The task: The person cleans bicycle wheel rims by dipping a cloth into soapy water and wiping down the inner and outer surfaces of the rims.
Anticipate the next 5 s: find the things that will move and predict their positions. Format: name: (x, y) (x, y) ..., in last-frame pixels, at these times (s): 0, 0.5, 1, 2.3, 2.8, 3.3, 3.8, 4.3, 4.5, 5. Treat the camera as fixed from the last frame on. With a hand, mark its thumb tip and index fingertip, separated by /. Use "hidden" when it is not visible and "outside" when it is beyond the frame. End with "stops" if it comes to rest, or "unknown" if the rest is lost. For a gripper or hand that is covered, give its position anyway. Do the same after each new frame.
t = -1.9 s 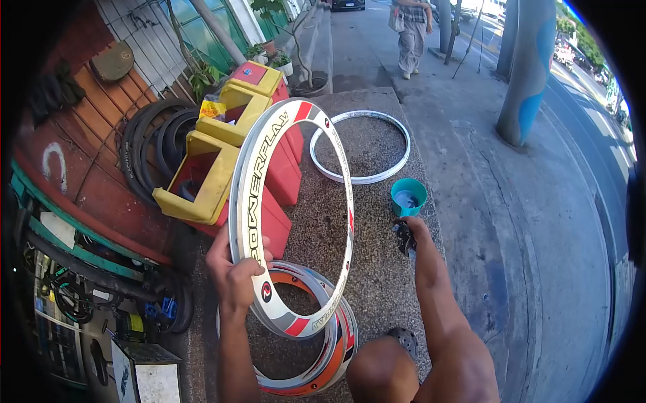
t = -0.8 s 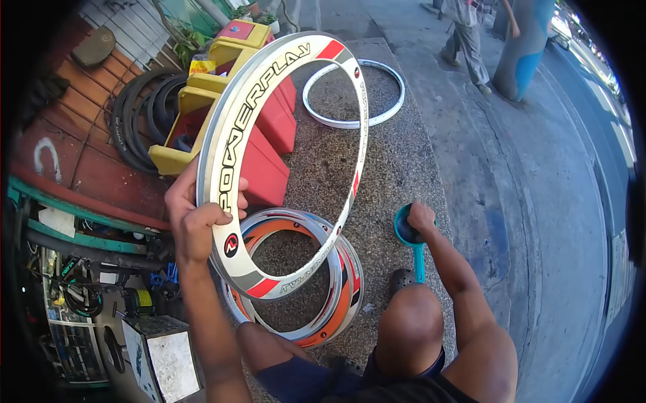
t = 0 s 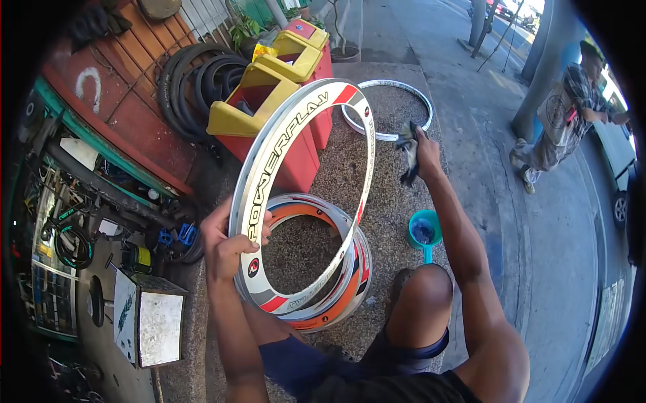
white Powerplay bicycle rim with red stripes: (303, 194) (292, 217) (283, 227) (308, 235) (339, 256) (357, 248) (387, 238) (415, 224) (419, 213) (411, 209)
dark cleaning cloth: (409, 156) (306, 80) (288, 93) (340, 69) (365, 114) (439, 163) (475, 213) (474, 205) (423, 231) (412, 232)
left hand: (248, 246)/(259, 196) (242, 284)/(245, 227) (241, 308)/(235, 250) (316, 337)/(314, 280) (348, 330)/(344, 275) (362, 316)/(364, 274) (367, 318)/(372, 273) (394, 266)/(398, 234) (399, 262)/(400, 234) (391, 264)/(389, 237)
right hand: (416, 131)/(409, 135) (314, 98)/(308, 82) (280, 113)/(281, 95) (344, 64)/(341, 48) (390, 86)/(379, 92) (467, 142)/(442, 126) (483, 189)/(477, 192) (468, 191)/(472, 192) (424, 223)/(422, 217) (413, 231)/(412, 229)

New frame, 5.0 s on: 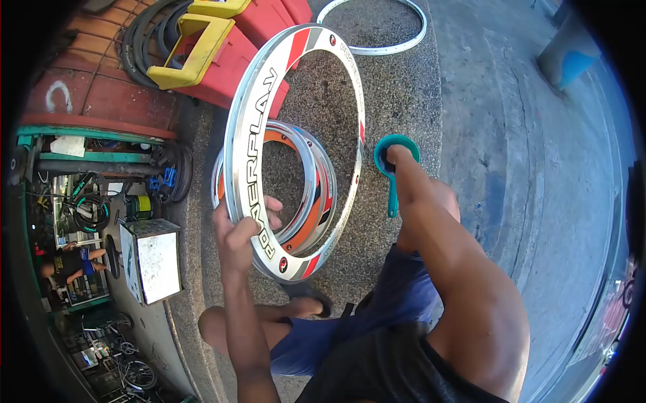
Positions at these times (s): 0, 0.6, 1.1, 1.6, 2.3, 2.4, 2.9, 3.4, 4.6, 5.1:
white Powerplay bicycle rim with red stripes: (296, 153) (276, 158) (269, 157) (267, 156) (279, 165) (284, 165) (281, 170) (283, 176) (264, 182) (261, 184)
dark cleaning cloth: (388, 159) (391, 160) (391, 159) (400, 156) (399, 156) (400, 155) (415, 124) (258, 76) (219, 63) (212, 72)
left hand: (252, 224)/(264, 188) (237, 232)/(250, 198) (233, 237)/(247, 204) (230, 233)/(244, 202) (246, 229)/(261, 198) (248, 233)/(264, 197) (249, 233)/(260, 203) (255, 233)/(266, 212) (241, 241)/(248, 221) (237, 246)/(242, 222)
right hand: (387, 158)/(388, 155) (392, 153)/(393, 155) (388, 156)/(393, 156) (396, 159)/(395, 160) (396, 145)/(403, 145) (400, 145)/(404, 143) (427, 108)/(427, 112) (233, 107)/(242, 65) (226, 42)/(232, 60) (205, 75)/(213, 63)

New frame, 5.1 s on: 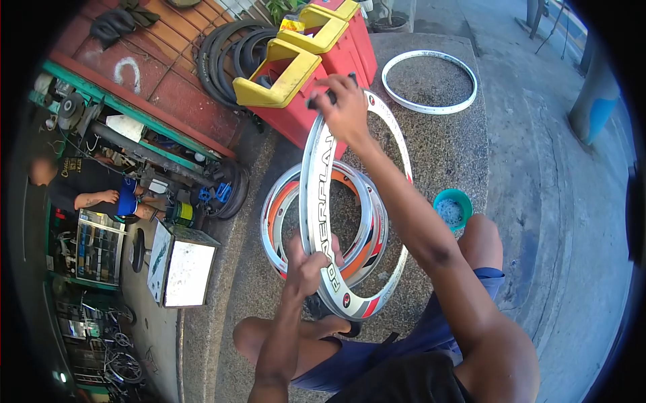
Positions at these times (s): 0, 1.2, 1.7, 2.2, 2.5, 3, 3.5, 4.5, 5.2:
white Powerplay bicycle rim with red stripes: (357, 205) (360, 199) (357, 199) (361, 231) (380, 237) (394, 230) (403, 226) (403, 218) (386, 217)
dark cleaning cloth: (325, 96) (344, 96) (328, 115) (333, 125) (362, 123) (369, 132) (409, 136) (407, 171) (409, 205)
left hand: (322, 259)/(330, 237) (323, 268)/(332, 239) (316, 275)/(326, 248) (335, 258)/(316, 212) (343, 245)/(330, 184) (355, 259)/(334, 197) (366, 256)/(343, 193) (375, 256)/(345, 198) (361, 271)/(308, 221)
right hand: (320, 96)/(326, 88) (345, 89)/(343, 95) (337, 104)/(336, 110) (343, 107)/(349, 123) (380, 111)/(372, 121) (382, 139)/(373, 120) (408, 141)/(408, 142) (417, 165)/(412, 176) (412, 199)/(410, 204)

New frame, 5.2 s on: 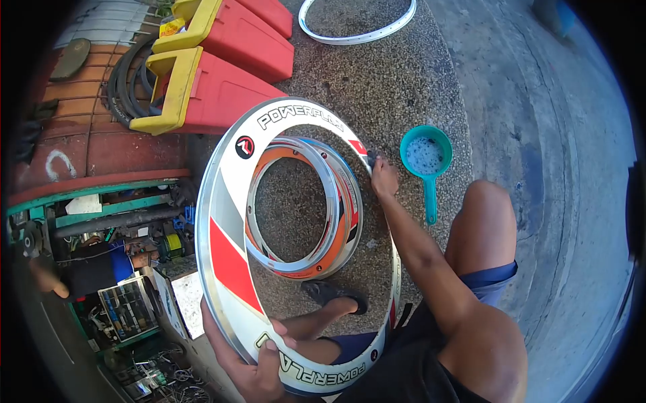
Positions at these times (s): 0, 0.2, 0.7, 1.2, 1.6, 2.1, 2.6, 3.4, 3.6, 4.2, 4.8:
white Powerplay bicycle rim with red stripes: (299, 247) (297, 233) (289, 243) (290, 250) (276, 259) (279, 228) (306, 229) (132, 297) (114, 250) (157, 302) (229, 294)
dark cleaning cloth: (372, 159) (359, 132) (371, 178) (359, 180) (383, 235) (378, 180) (391, 223) (331, 166) (344, 81) (232, 24) (290, 47)
left hand: (272, 344)/(206, 295) (273, 350)/(225, 293) (247, 326)/(194, 291) (246, 328)/(196, 294) (242, 330)/(198, 291) (260, 309)/(212, 287) (251, 338)/(261, 260) outside (142, 399)/(116, 368) (130, 346)/(109, 327) (209, 343)/(196, 331)
right hand: (373, 153)/(374, 157) (356, 131)/(360, 135) (371, 166)/(375, 176) (359, 189)/(358, 175) (385, 245)/(384, 226) (386, 190)/(388, 171) (396, 231)/(402, 214) (310, 157)/(312, 158) (310, 106)/(323, 91) (236, 67)/outside (305, 55)/(245, 23)

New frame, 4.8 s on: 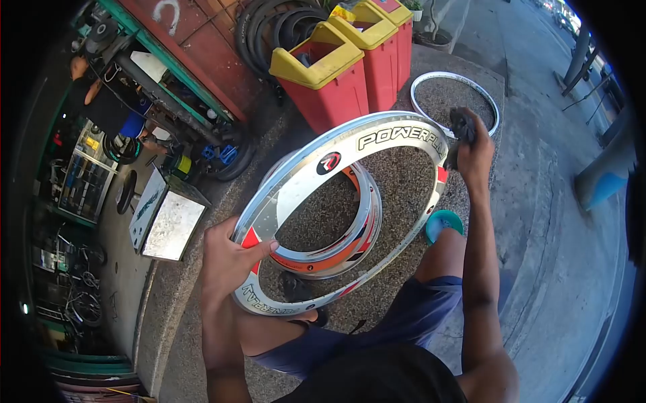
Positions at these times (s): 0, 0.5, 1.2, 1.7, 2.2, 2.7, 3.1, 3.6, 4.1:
white Powerplay bicycle rim with red stripes: (340, 214) (356, 234) (350, 228) (340, 227) (336, 226) (334, 225) (339, 224) (343, 218) (340, 215)
dark cleaning cloth: (461, 128) (363, 177) (331, 190) (316, 189) (295, 206) (349, 160) (399, 143) (401, 181) (392, 228)
left hand: (273, 243)/(264, 227) (303, 250)/(296, 235) (299, 239)/(311, 202) (290, 245)/(299, 215) (255, 215)/(276, 204) (268, 207)/(286, 205) (294, 228)/(291, 208) (297, 224)/(290, 204) (293, 225)/(286, 199)
right hand: (461, 135)/(457, 102) (337, 215)/(323, 187) (320, 206)/(319, 182) (294, 212)/(292, 191) (279, 221)/(282, 210) (387, 134)/(365, 126) (406, 139)/(404, 144) (408, 160)/(408, 165) (406, 203)/(404, 209)

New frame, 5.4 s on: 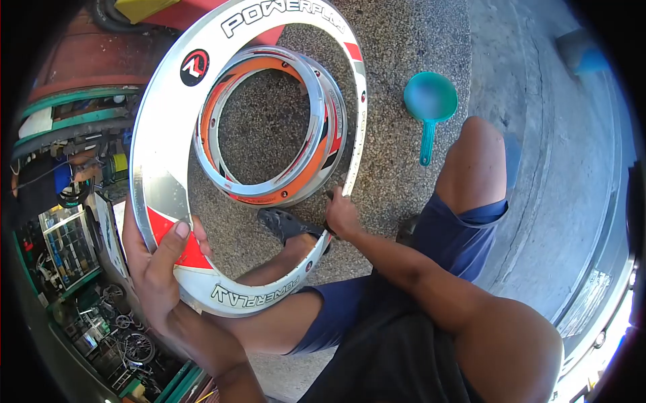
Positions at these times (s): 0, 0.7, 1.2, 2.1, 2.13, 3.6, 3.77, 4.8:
white Powerplay bicycle rim with red stripes: (249, 151) (238, 178) (217, 178) (275, 175) (273, 177) (300, 217) (309, 207) (330, 162)
dark cleaning cloth: (332, 210) (314, 252) (204, 268) (195, 194) (191, 198) (287, 352) (208, 297) (349, 323)
left hand: (181, 220)/(161, 179) (192, 220)/(177, 178) (158, 116)/(170, 105) (164, 99)/(180, 97) (156, 99)/(182, 99) (136, 49)/(241, 58) (163, 37)/(241, 53) outside/(252, 8)
right hand: (330, 199)/(336, 192) (308, 227)/(320, 222) (212, 282)/(192, 249) (199, 214)/(199, 191) (197, 220)/(198, 196) (315, 362)/(290, 366) (256, 314)/(216, 315) (364, 329)/(345, 334)

